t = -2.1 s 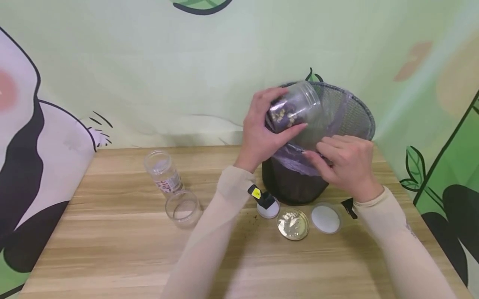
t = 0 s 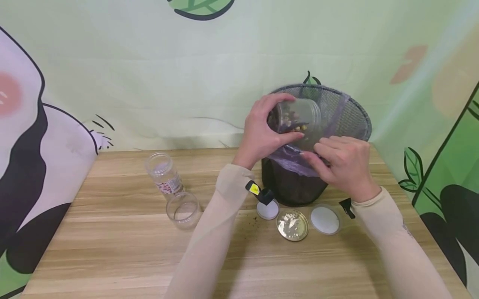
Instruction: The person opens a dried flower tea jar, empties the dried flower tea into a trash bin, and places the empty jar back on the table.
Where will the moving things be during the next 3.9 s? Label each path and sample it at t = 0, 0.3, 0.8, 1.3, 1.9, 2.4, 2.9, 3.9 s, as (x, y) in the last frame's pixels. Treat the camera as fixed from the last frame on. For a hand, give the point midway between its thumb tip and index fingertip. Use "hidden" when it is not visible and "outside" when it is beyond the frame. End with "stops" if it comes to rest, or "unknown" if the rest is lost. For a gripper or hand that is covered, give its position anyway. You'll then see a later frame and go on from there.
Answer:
left hand: (292, 120) (290, 116) (287, 114) stops

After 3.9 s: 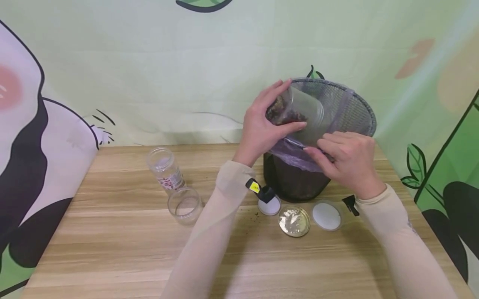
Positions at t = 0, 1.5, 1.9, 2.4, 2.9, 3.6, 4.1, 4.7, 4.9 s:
clear plastic flower tea jar: (296, 110) (296, 110) (295, 109) (292, 110) (289, 110) (291, 108) (285, 99) (261, 115) (262, 124)
left hand: (291, 106) (292, 107) (290, 105) (290, 107) (287, 107) (287, 105) (275, 100) (248, 118) (250, 125)
right hand: (311, 154) (311, 154) (311, 154) (311, 154) (311, 154) (311, 154) (309, 152) (292, 133) (277, 132)

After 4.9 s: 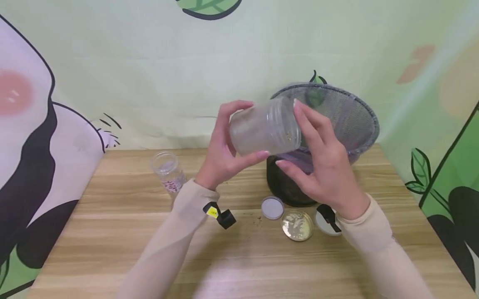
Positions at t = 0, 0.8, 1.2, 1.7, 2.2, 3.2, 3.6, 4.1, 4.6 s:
clear plastic flower tea jar: (265, 128) (251, 145) (242, 152) (239, 162) (241, 170) (244, 180) stops
left hand: (254, 128) (242, 146) (235, 153) (236, 161) (239, 166) (239, 177) (239, 176) (236, 165) (220, 149)
right hand: (280, 135) (253, 145) (238, 153) (235, 159) (237, 165) (239, 174) (238, 175) (236, 174) (264, 170)

